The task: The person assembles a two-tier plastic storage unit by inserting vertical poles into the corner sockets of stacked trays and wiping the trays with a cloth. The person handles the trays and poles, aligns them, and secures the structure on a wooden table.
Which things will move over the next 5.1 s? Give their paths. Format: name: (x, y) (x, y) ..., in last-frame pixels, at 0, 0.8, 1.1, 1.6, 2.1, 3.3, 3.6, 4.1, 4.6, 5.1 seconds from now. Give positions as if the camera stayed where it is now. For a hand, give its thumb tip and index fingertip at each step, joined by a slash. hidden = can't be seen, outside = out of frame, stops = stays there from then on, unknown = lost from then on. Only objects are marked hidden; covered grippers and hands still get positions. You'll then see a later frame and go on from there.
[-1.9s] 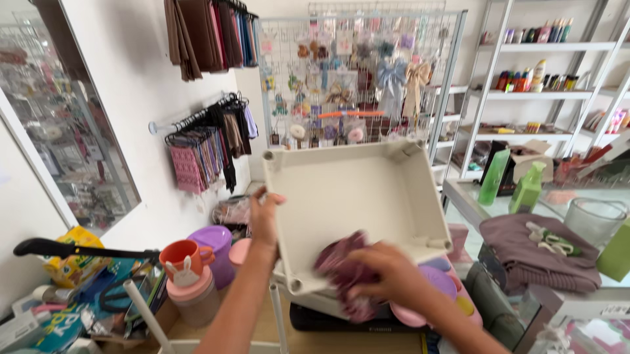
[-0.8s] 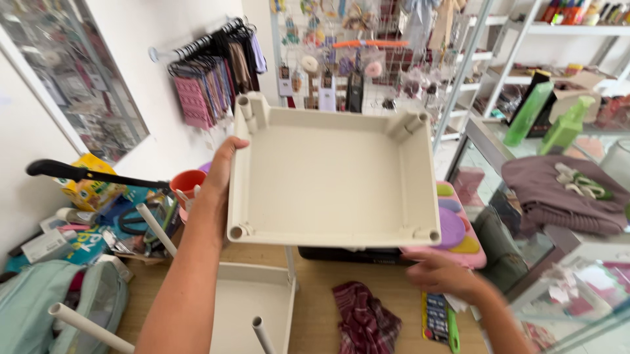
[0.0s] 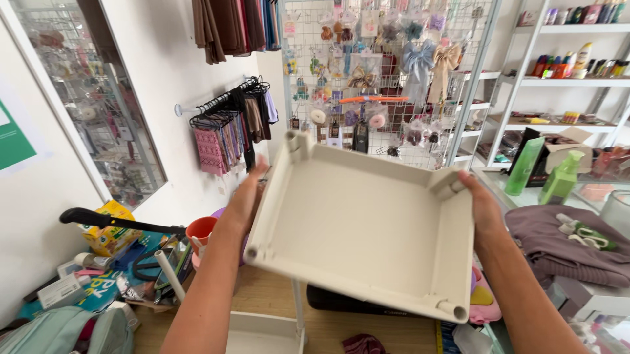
cream plastic tray: (362, 228) (341, 166) (354, 201) (350, 228) (358, 213) (382, 230) (386, 232) (395, 237) (396, 242) (360, 206)
maroon plaid cloth: (364, 346) (364, 346) outside outside (450, 305) (373, 190) (395, 207) (365, 194) (374, 184) (364, 268)
left hand: (264, 158)/(285, 181) (297, 169)/(286, 165) (303, 194)/(297, 189) (297, 207)/(293, 201) (299, 197)/(304, 192) (334, 214)/(327, 186) (339, 213)/(331, 188) (334, 217)/(331, 197) (338, 219)/(337, 201) (313, 195)/(311, 175)
right hand: (464, 177)/(449, 179) (435, 231)/(420, 233) outside outside (438, 290)/(421, 274) (385, 198)/(384, 166) (401, 209)/(396, 174) (363, 203)/(350, 171) (376, 186)/(366, 158) (368, 294)/(348, 289)

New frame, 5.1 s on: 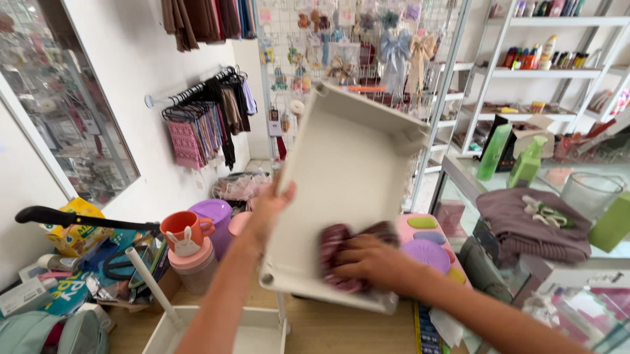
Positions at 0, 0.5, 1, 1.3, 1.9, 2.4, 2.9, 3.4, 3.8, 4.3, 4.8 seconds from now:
cream plastic tray: (345, 195) (303, 180) (301, 153) (274, 138) (177, 187) (125, 227) (181, 226) (147, 278) (140, 309) (144, 312) (164, 306)
maroon plaid cloth: (349, 256) (416, 312) outside stops
left hand: (298, 184)/(296, 165) (255, 170)/(255, 153) (246, 153)/(240, 125) (216, 135)/(207, 101) (63, 168)/(80, 148) (14, 179)/(64, 165) outside outside/(43, 304) (9, 345)/(35, 348) (15, 352)/(42, 353) (18, 352)/(44, 352)
right hand: (353, 279)/(335, 275) (429, 304)/(400, 282) (363, 242)/(356, 234) (338, 223)/(338, 202) (290, 139)/(284, 133) (255, 174)/(237, 167) (264, 210)/(267, 211) (252, 275)/(259, 268) (234, 313)/(243, 299) (235, 333)/(247, 305) (256, 333)/(278, 314)

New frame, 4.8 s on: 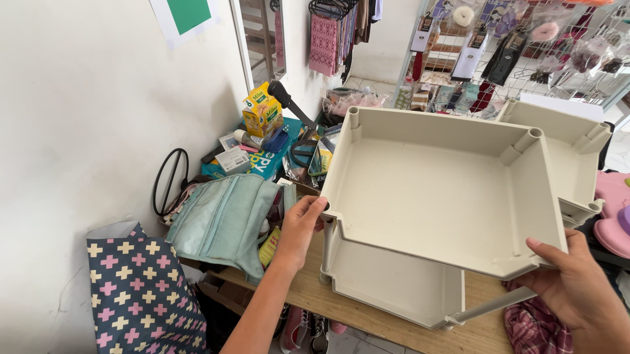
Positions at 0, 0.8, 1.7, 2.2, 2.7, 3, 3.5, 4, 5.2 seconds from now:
cream plastic tray: (441, 193) (443, 192) (436, 198) (421, 179) (411, 163) (411, 162) (405, 164) (403, 161) (402, 159)
cream plastic pole: hidden hidden hidden (357, 172) (379, 151) (374, 147) (369, 148) (368, 147) (366, 152)
left hand: (321, 199)/(330, 205) (327, 204)/(327, 214) (340, 157)/(344, 148) (354, 143)/(364, 139) (363, 143)/(373, 136) (358, 139)/(364, 130) (353, 137)/(360, 133) stops
right hand: (536, 238)/(545, 227) (529, 256)/(554, 233) (414, 120)/(420, 114) (346, 117)/(357, 130) (363, 116)/(370, 123) (372, 121)/(374, 124) (367, 122)/(363, 120) (365, 122)/(359, 119) (367, 122)/(357, 118)

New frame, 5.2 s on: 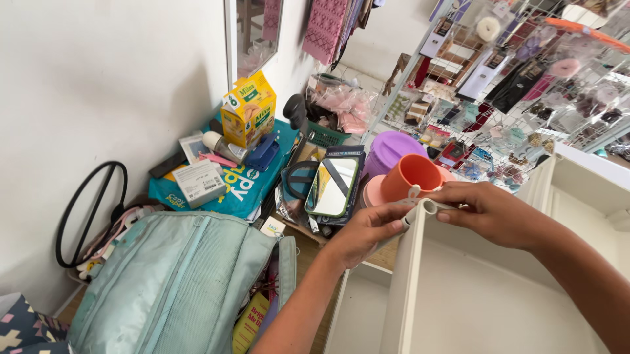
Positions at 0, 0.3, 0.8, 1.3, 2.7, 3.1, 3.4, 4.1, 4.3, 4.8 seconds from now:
cream plastic tray: (502, 305) (494, 298) (492, 294) (496, 337) outside outside outside outside outside outside
left hand: (402, 224)/(414, 213) (402, 223)/(413, 214) (386, 205)/(410, 194) (433, 203)/(422, 187) outside outside outside outside outside outside
right hand: (440, 215)/(419, 198) (436, 216)/(416, 200) (430, 217)/(413, 201) (432, 198)/(434, 201) outside outside outside outside outside outside

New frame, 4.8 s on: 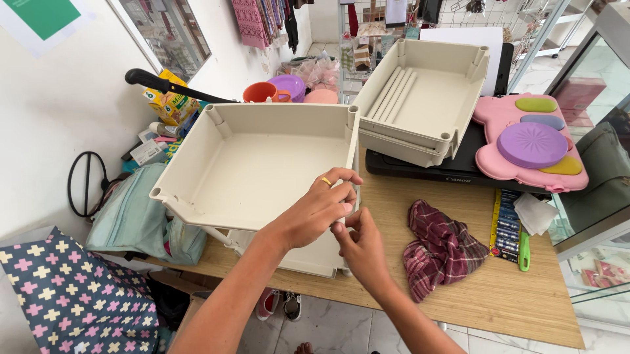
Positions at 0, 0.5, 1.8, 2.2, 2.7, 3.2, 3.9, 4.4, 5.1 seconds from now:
cream plastic tray: (264, 171) (263, 170) (260, 172) (260, 174) (265, 173) (260, 175) (269, 174) (246, 170) (236, 171)
left hand: (346, 208)/(344, 212) (345, 202)/(352, 206) (353, 84)/(349, 96) (355, 85)/(354, 93) (280, 153)/(272, 131) (271, 160)/(264, 145) (235, 121)/(225, 105) (202, 151)/(198, 128) (193, 151)/(187, 130)
right hand: (335, 225)/(345, 228) (334, 236)/(343, 229) (355, 110)/(344, 116) (361, 107)/(345, 109) (346, 112)/(362, 100) (334, 130)/(344, 100) (318, 143)/(341, 117) (299, 173)/(326, 141) (296, 163)/(319, 144)

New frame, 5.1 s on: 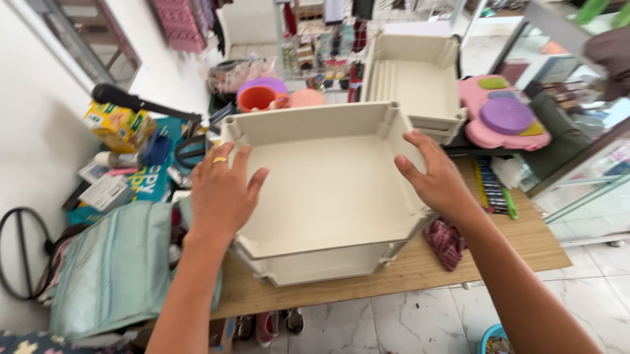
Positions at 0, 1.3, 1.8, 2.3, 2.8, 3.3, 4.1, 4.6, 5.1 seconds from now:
cream plastic tray: (323, 182) (329, 171) (336, 183) (321, 174) (326, 178) (327, 176) (327, 179) (331, 180) (324, 182)
maroon plaid cloth: (446, 242) (459, 214) (511, 119) (347, 173) (261, 175) (346, 162) (381, 243) (280, 226) (352, 172)
left hand: (267, 169)/(247, 146) (397, 167)/(384, 159) (304, 140)/(287, 123) (234, 144)/(213, 118) (223, 149)/(220, 128) (224, 149)/(220, 127) (226, 152)/(222, 128) stops
right hand: (399, 159)/(406, 137) (461, 233)/(446, 217) (508, 119)/(501, 105) (340, 195)/(356, 152) (253, 190)/(246, 170) (331, 169)/(333, 131) (371, 218)/(349, 218) (277, 258)/(281, 241) (367, 195)/(358, 171)

